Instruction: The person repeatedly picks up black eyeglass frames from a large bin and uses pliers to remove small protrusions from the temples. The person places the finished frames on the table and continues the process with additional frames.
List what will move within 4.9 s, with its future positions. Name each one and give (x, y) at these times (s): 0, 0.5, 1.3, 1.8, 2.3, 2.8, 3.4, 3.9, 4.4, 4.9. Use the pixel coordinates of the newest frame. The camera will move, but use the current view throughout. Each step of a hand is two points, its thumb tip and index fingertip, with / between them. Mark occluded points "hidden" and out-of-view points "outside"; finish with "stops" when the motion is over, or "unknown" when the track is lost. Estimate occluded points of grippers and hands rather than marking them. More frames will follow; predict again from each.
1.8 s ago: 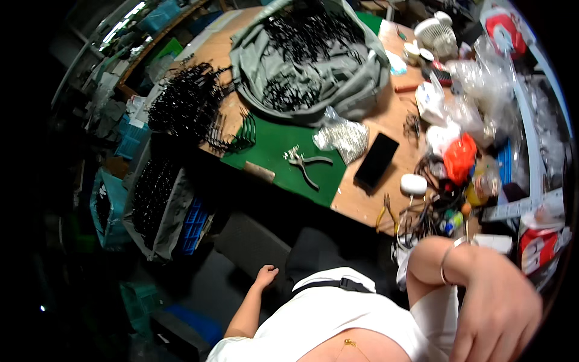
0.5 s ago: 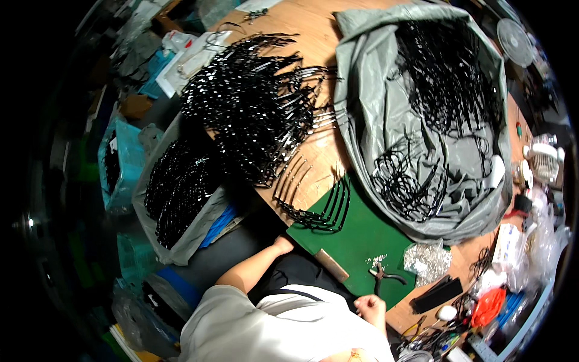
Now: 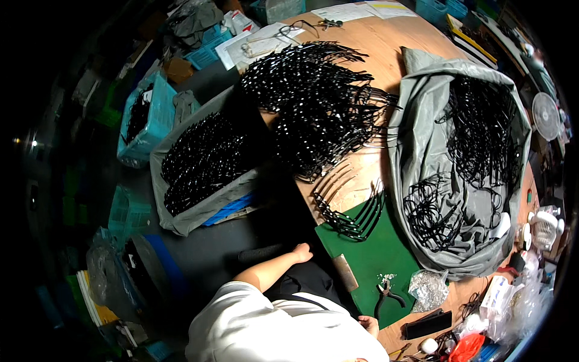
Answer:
left hand: (311, 254)/(307, 251) (289, 242)/(287, 237) (189, 205)/(184, 200) (179, 205)/(167, 209) (187, 204)/(173, 196) (183, 189)/(170, 200) (181, 185)/(191, 169) (185, 188)/(193, 173) (207, 171)/(190, 173) (211, 165)/(225, 156)
right hand: (355, 323)/(360, 319) (335, 302)/(337, 305) (305, 244)/(307, 244) (302, 242)/(306, 239) (296, 243)/(299, 240) (291, 244)/(294, 242) (313, 242)/(316, 240) (319, 241)/(320, 240) (312, 238)/(313, 235) (311, 236)/(313, 234)

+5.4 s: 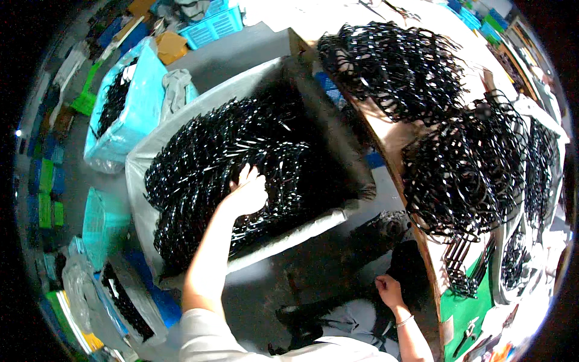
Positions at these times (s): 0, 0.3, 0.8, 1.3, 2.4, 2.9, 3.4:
left hand: (260, 194)/(262, 177) (288, 181)/(258, 163) (355, 208)/(346, 170) (373, 251)/(379, 212) (339, 291)/(321, 283) (358, 292)/(348, 286) (364, 270)/(358, 265)
right hand: (377, 282)/(378, 279) (370, 291)/(371, 285) (523, 205)/(524, 195) (526, 196)/(538, 175) (401, 349)/(401, 348) (398, 317)/(398, 317) (396, 328)/(396, 328)

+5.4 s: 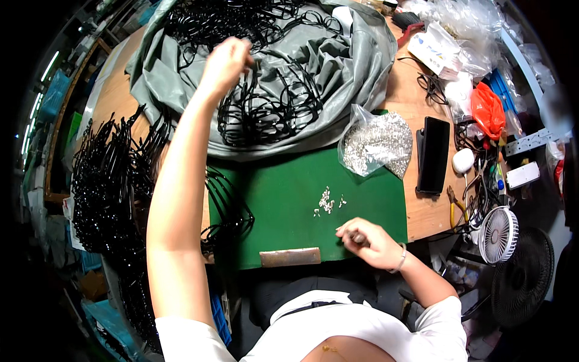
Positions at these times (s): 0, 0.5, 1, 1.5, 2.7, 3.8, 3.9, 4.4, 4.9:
black-handled pliers: (356, 237) (338, 233) (371, 206) (344, 217) (361, 225) (359, 264) (349, 275) (349, 270) (359, 224)
black eyeglass frame: (246, 83) (301, 198) (319, 222) (303, 228) (319, 210) (306, 221) (310, 223) (312, 224) (301, 253)
left hand: (250, 47)/(247, 58) (293, 207)/(289, 192) (267, 247)/(275, 238) (316, 279)/(271, 231) (343, 267)/(298, 216) (323, 285)/(288, 226) (324, 286)/(290, 226) (325, 283)/(292, 227) (313, 298)/(286, 253)
right hand: (349, 240)/(345, 233) (356, 230)/(341, 213) (372, 222)/(373, 214) (357, 223)/(354, 216) (342, 259)/(342, 261) (351, 287)/(350, 279) (347, 296)/(348, 287) (349, 290)/(355, 283) (359, 241)/(359, 231)

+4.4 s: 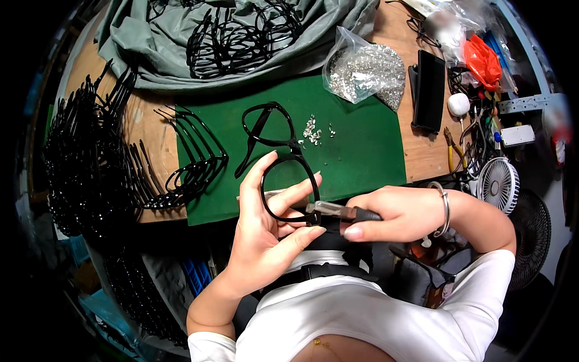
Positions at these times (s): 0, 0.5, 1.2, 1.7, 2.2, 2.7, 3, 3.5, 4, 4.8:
black-handled pliers: (344, 213) (347, 159) (329, 167) (315, 151) (327, 184) (316, 221) (318, 218) (342, 158) (333, 135) hidden
black eyeglass frame: (295, 149) (284, 189) (302, 198) (301, 198) (286, 244) (286, 255) (285, 253) (280, 232) (190, 184) hidden
left hand: (318, 227)/(270, 156) (304, 248)/(264, 189) (319, 229)/(298, 194) (317, 230)/(301, 191) (299, 258)/(291, 211) (297, 262)/(295, 230) (298, 262)/(297, 228) (292, 245)/(288, 204) (219, 175)/(189, 154) (146, 250)/(136, 244)
right hand: (348, 235)/(353, 228) (353, 179)/(352, 166) (312, 191)/(316, 187) (305, 182)/(309, 181) (329, 215)/(330, 205) (326, 243)/(335, 225) (323, 240)/(340, 221) (349, 165)/(352, 154) (357, 143)/(357, 121) (208, 198)/(193, 174)

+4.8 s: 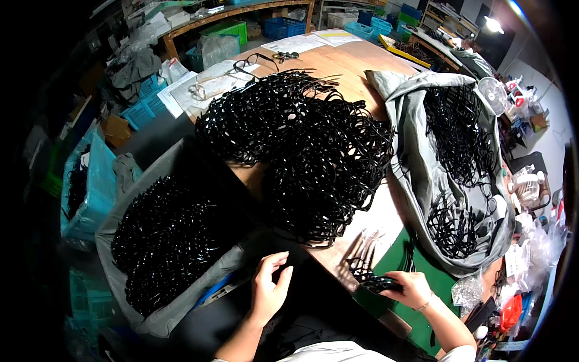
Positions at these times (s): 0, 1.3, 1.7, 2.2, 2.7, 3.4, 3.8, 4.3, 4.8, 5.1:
small stack of black eyeglass frames: (380, 276) (426, 115) (461, 68) (161, 141) (212, 207) (185, 180) hidden hidden hidden hidden
left hand: (290, 269)/(286, 254) (353, 151)/(341, 126) (229, 194)/(214, 177) (214, 221)/(208, 207) (209, 176)/(210, 171) (179, 197)/(179, 189) (169, 179)/(170, 178) (196, 176)/(184, 161) (315, 222)/(288, 174) (328, 207)/(291, 159)
right hand: (384, 294)/(390, 275) (442, 109)/(430, 102) (500, 69)/(467, 63) (149, 128)/(153, 126) (200, 224)/(214, 196) (177, 175)/(186, 167) (188, 216)/(197, 207) (306, 223)/(304, 198) (325, 195)/(340, 136) (330, 192)/(348, 151)

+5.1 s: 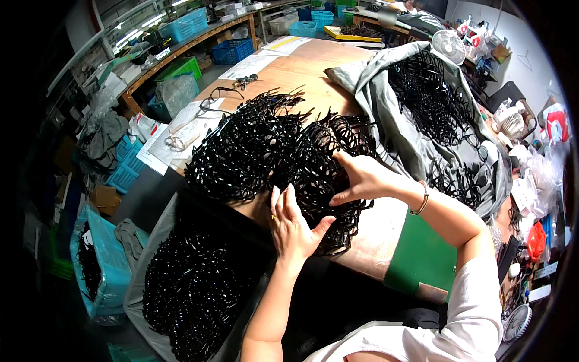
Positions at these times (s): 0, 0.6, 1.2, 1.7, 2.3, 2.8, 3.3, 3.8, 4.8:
black-handled pliers: (467, 271) (467, 271) (467, 271) (467, 271) (467, 271) (467, 275) (469, 293) (456, 287) (451, 280)
bunch of black eyeglass frames: (327, 172) (415, 87) (242, 266) (245, 253) hidden hidden hidden hidden hidden
black eyeglass frame: hidden hidden hidden hidden hidden hidden (450, 194) (476, 254) (450, 275)
left hand: (336, 218)/(289, 186) (270, 241)/(248, 226) (244, 278)/(234, 264) (242, 263)/(228, 254) (226, 260)/(215, 254) (423, 201)/(421, 186) (460, 177)/(452, 183) (480, 285)/(468, 260) (446, 312)/(454, 275)
right hand: (334, 203)/(337, 160) (484, 110)/(437, 81) (230, 263)/(234, 248) (249, 269)/(260, 255) (454, 281)/(461, 273) (468, 283)/(475, 279) (467, 294)/(470, 286) (461, 288)/(463, 276) (456, 288)/(460, 281)

